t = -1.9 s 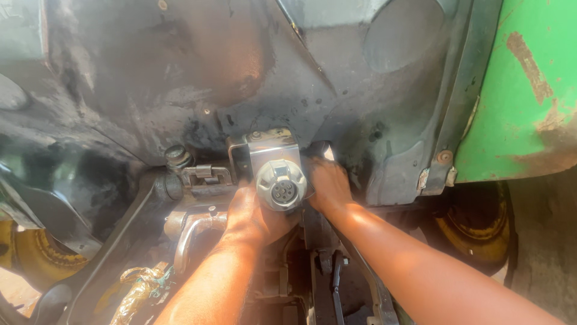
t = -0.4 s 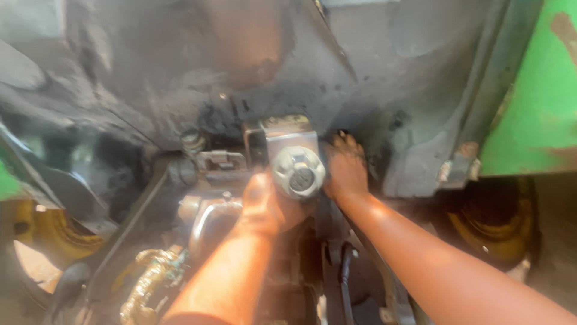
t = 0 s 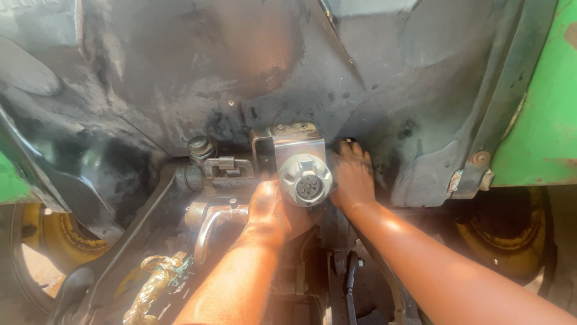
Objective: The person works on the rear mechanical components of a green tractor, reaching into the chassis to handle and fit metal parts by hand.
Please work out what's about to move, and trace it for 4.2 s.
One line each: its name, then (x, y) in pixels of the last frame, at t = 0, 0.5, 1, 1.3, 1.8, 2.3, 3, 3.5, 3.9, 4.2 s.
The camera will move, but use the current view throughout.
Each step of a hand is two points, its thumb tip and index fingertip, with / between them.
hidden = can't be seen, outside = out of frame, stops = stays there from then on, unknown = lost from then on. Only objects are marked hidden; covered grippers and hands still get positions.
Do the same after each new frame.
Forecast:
left hand: (316, 198)/(310, 186) (318, 206)/(308, 190) (319, 204)/(311, 190) (315, 206)/(306, 194) (322, 208)/(312, 193) (323, 207)/(313, 190) (320, 207)/(308, 185) (322, 213)/(312, 193) (320, 212)/(317, 195) (324, 206)/(325, 185)
right hand: (334, 187)/(327, 158) (332, 183)/(321, 158) (330, 183)/(322, 158) (327, 184)/(318, 157) (330, 178)/(325, 154) (328, 183)/(321, 156) (324, 177)/(321, 152) (330, 175)/(326, 153) (335, 185)/(332, 159) (336, 180)/(332, 155)

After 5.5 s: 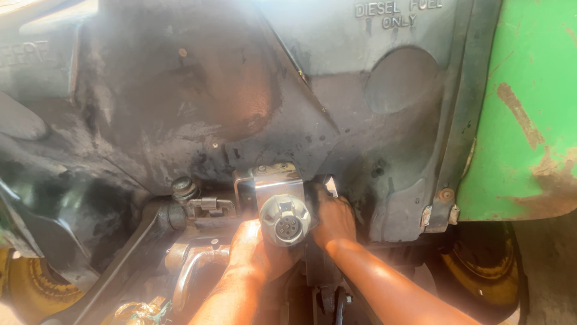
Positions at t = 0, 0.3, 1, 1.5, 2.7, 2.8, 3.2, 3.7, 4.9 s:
left hand: (303, 251)/(301, 232) (299, 246)/(300, 226) (307, 236)/(301, 216) (307, 229)/(306, 218) (305, 233)/(295, 218) (302, 235)/(291, 222) (303, 235)/(292, 221) (299, 233)/(287, 212) (304, 232)/(285, 218)
right hand: (322, 221)/(314, 190) (318, 224)/(309, 194) (318, 233)/(317, 218) (314, 237)/(317, 225) (317, 210)/(310, 182) (314, 209)/(309, 184) (308, 203)/(306, 179) (303, 201)/(307, 178) (311, 207)/(313, 195)

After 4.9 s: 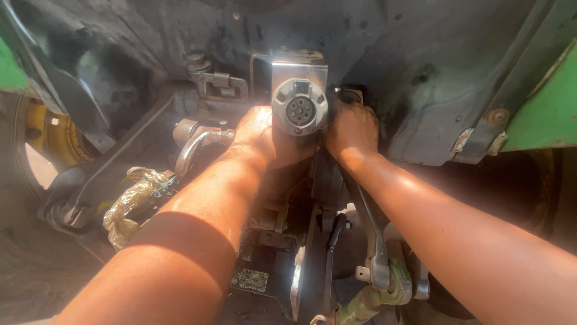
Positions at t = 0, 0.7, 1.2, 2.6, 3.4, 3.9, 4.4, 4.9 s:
left hand: (312, 143)/(293, 127) (312, 144)/(296, 123) (308, 147)/(289, 122) (308, 143)/(292, 123) (311, 141)/(303, 119) (306, 146)/(297, 122) stops
right hand: (325, 120)/(329, 108) (320, 115)/(323, 101) (323, 116)/(321, 99) (322, 114)/(321, 99) (324, 123)/(321, 105) (325, 117)/(317, 97) (325, 124)/(323, 103) (326, 120)/(318, 92)

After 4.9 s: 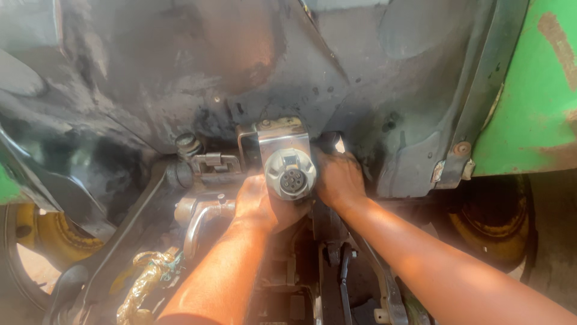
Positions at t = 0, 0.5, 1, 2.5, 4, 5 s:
right hand: (321, 174)/(309, 151) (322, 178)/(315, 159) (318, 180)/(314, 159) (318, 174)/(309, 152) (315, 175)/(308, 152) (317, 188)/(320, 172)

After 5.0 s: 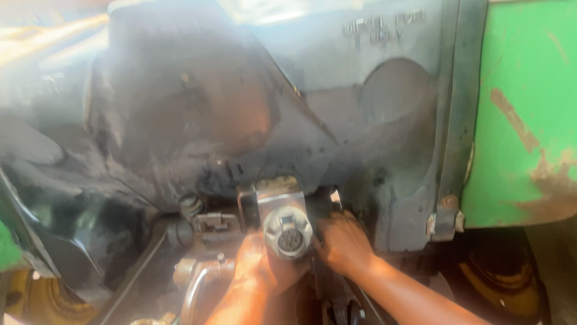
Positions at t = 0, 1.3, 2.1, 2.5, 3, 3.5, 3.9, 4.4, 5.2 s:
dark metal lever arm: hidden hidden (332, 217) (323, 239) (331, 231) stops
left hand: (308, 257)/(302, 235) (311, 250)/(310, 239) (300, 267)/(300, 242) (290, 282)/(285, 248) (329, 269)/(319, 253) (296, 244)/(291, 248) (296, 254)/(292, 252) (291, 265)/(291, 264) (321, 256)/(322, 265)
right hand: (314, 235)/(317, 220) (327, 249)/(327, 227) (330, 243)/(348, 225) (327, 264)/(341, 245) (335, 256)/(349, 236) (332, 257)/(347, 235) (332, 253)/(346, 234) (330, 255)/(346, 235) (333, 236)/(349, 224)

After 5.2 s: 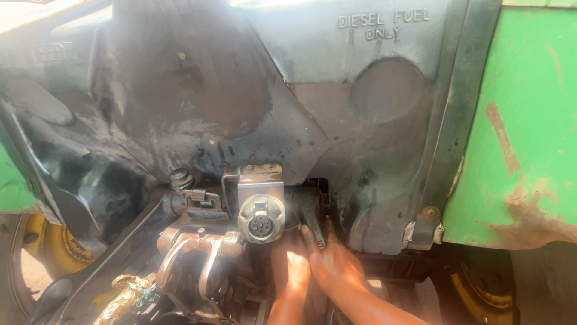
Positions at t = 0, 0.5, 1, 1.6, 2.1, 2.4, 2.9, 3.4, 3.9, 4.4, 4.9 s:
left hand: (305, 244)/(306, 252) (303, 225)/(297, 231) (292, 227)/(292, 215) (291, 226)/(292, 225) (291, 229)/(295, 237) (293, 232)/(299, 244) (295, 231)/(303, 236) (292, 235)/(291, 231) (291, 231)/(292, 222) (286, 223)/(288, 212) (313, 228)/(314, 222)
right hand: (308, 228)/(332, 219) (314, 235)/(328, 227) (313, 238)/(328, 227) (310, 238)/(326, 227) (313, 240)/(332, 229) (310, 239)/(325, 229) (310, 243)/(328, 232) (310, 244)/(332, 222) stops

